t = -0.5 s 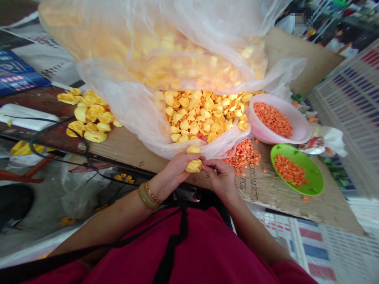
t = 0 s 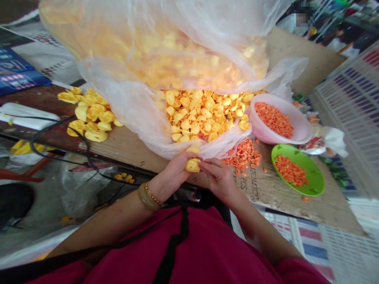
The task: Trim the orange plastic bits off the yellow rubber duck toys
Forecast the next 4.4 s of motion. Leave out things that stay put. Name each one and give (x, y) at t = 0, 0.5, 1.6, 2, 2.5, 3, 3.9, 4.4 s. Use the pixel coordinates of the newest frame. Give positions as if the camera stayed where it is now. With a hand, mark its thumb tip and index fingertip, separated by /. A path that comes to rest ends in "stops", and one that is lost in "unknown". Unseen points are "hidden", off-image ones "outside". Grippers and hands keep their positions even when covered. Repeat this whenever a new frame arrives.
yellow plastic duck shell: (192, 162) (190, 164) (193, 167) (199, 173) (200, 174) (197, 175) (189, 169) (189, 173)
left hand: (199, 157)/(199, 155) (196, 158)/(195, 156) (200, 155)/(198, 158) (212, 161)/(205, 163) (212, 162)/(208, 165) (201, 159)/(205, 165) (190, 154)/(199, 156) (194, 160)/(200, 161)
right hand: (204, 168)/(195, 166) (203, 170)/(197, 171) (198, 185)/(197, 182) (204, 192)/(203, 190) (207, 192)/(205, 190) (207, 192)/(203, 190) (234, 167)/(231, 167) (199, 177)/(197, 183)

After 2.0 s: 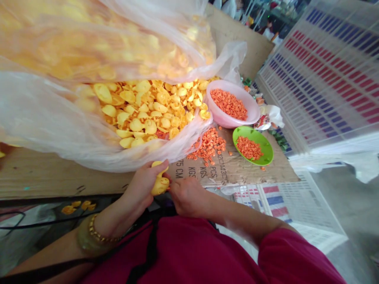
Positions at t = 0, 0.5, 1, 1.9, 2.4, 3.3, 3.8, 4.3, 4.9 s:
yellow plastic duck shell: (159, 181) (163, 181) (160, 182) (147, 180) (148, 184) (148, 183) hidden hidden hidden
yellow plastic duck shell: hidden hidden hidden hidden hidden hidden (174, 132) (187, 116) (129, 178)
left hand: (172, 163)/(166, 167) (174, 164)/(170, 168) (162, 163)/(166, 170) (144, 163)/(157, 161) (152, 167)/(159, 167) (151, 164)/(156, 167) unknown
right hand: (173, 198)/(172, 196) (177, 196)/(175, 195) (176, 197)/(172, 196) (201, 160)/(199, 161) (161, 185)/(161, 192) (162, 189)/(153, 190) (172, 135)/(181, 131) (180, 124)/(184, 112) (212, 146)/(209, 148)

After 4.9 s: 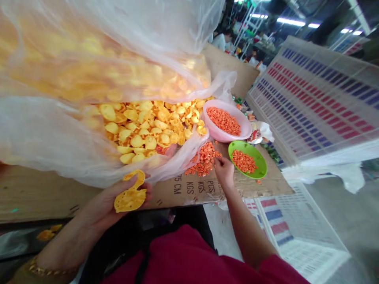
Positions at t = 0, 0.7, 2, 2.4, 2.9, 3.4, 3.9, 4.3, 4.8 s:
yellow plastic duck shell: (131, 194) (149, 191) (132, 200) (135, 197) (139, 194) (138, 195) (138, 200) (149, 198) (144, 201)
small orange plastic piece: hidden hidden (157, 189) (151, 193) (157, 192) (150, 199) (150, 205) (151, 209) (154, 214)
left hand: (143, 180)/(148, 176) (158, 177)/(159, 176) (136, 183)/(147, 175) (137, 178)/(148, 172) (140, 178)/(150, 175) (137, 179)/(143, 178) (138, 180)/(143, 182) (149, 178)/(153, 183) (143, 179)/(157, 180)
right hand: (210, 160)/(207, 162) (202, 153)/(202, 154) (154, 192)/(155, 183) (150, 190)/(149, 188) (157, 190)/(154, 189) (151, 201)/(144, 202) (157, 208)/(154, 212) (161, 213)/(160, 212) (189, 173)/(187, 173)

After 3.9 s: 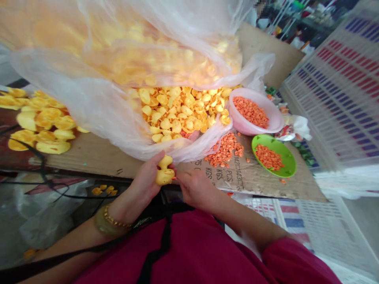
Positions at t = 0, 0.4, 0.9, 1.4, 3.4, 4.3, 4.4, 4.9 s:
yellow plastic duck shell: (165, 172) (174, 172) (170, 174) (172, 176) hidden hidden hidden hidden
yellow plastic duck shell: hidden hidden hidden hidden (190, 128) (185, 167) (185, 165) (164, 168)
small orange plastic piece: (174, 178) (176, 181) (178, 186) hidden hidden hidden hidden hidden
left hand: (166, 155)/(171, 158) (175, 156)/(178, 160) (170, 155)/(181, 159) (175, 160)/(180, 162) (147, 139)/(154, 135) (183, 157)/(183, 156) (178, 153)/(184, 157) (173, 155)/(165, 155)
right hand: (181, 182)/(177, 185) (182, 188)/(181, 187) (208, 159)/(207, 159) (178, 175)/(176, 180) (185, 133)/(191, 121) (193, 143)/(195, 146) (187, 146)/(190, 149) (183, 164)/(183, 162)

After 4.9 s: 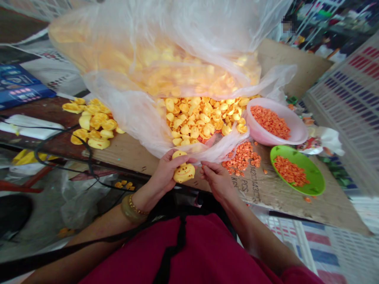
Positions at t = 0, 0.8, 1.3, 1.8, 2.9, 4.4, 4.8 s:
yellow plastic duck shell: (183, 168) (185, 173) (183, 178) (192, 180) (190, 181) hidden hidden
yellow plastic duck shell: hidden hidden hidden hidden hidden (201, 135) (194, 152)
small orange plastic piece: hidden hidden (193, 183) (201, 187) (196, 192) hidden hidden
left hand: (192, 157)/(185, 157) (192, 168)/(193, 165) (190, 163)/(190, 168) (199, 166)/(199, 171) (195, 163)/(200, 168) (191, 150)/(196, 134) (204, 145)/(195, 150)
right hand: (200, 166)/(199, 165) (199, 178)/(188, 179) (198, 187)/(196, 189) (213, 182)/(208, 185) (197, 181)/(194, 184) (203, 138)/(205, 144) (241, 165)/(239, 166)

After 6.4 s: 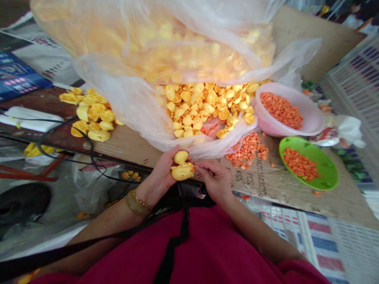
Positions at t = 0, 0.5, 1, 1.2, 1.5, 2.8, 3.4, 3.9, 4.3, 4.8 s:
yellow plastic duck shell: (182, 167) (183, 172) (183, 173) (185, 172) (190, 172) (191, 178) (188, 179) (146, 181) hidden hidden
small orange plastic piece: (195, 168) (194, 174) (194, 178) (195, 178) (198, 180) (199, 190) hidden hidden hidden hidden
left hand: (181, 147)/(187, 153) (184, 152)/(188, 157) (186, 155)/(188, 159) (189, 155)/(192, 158) (194, 155)/(198, 158) (200, 158)/(202, 166) (197, 159)/(199, 167) (175, 159)/(173, 167) unknown
right hand: (197, 168)/(193, 168) (198, 175)/(191, 180) (199, 181)/(197, 184) (201, 186)/(198, 184) (204, 183)/(202, 185) (203, 180)/(202, 187) (204, 186)/(196, 188) (195, 147)/(194, 153) (200, 121)/(204, 124) (248, 161)/(246, 165)

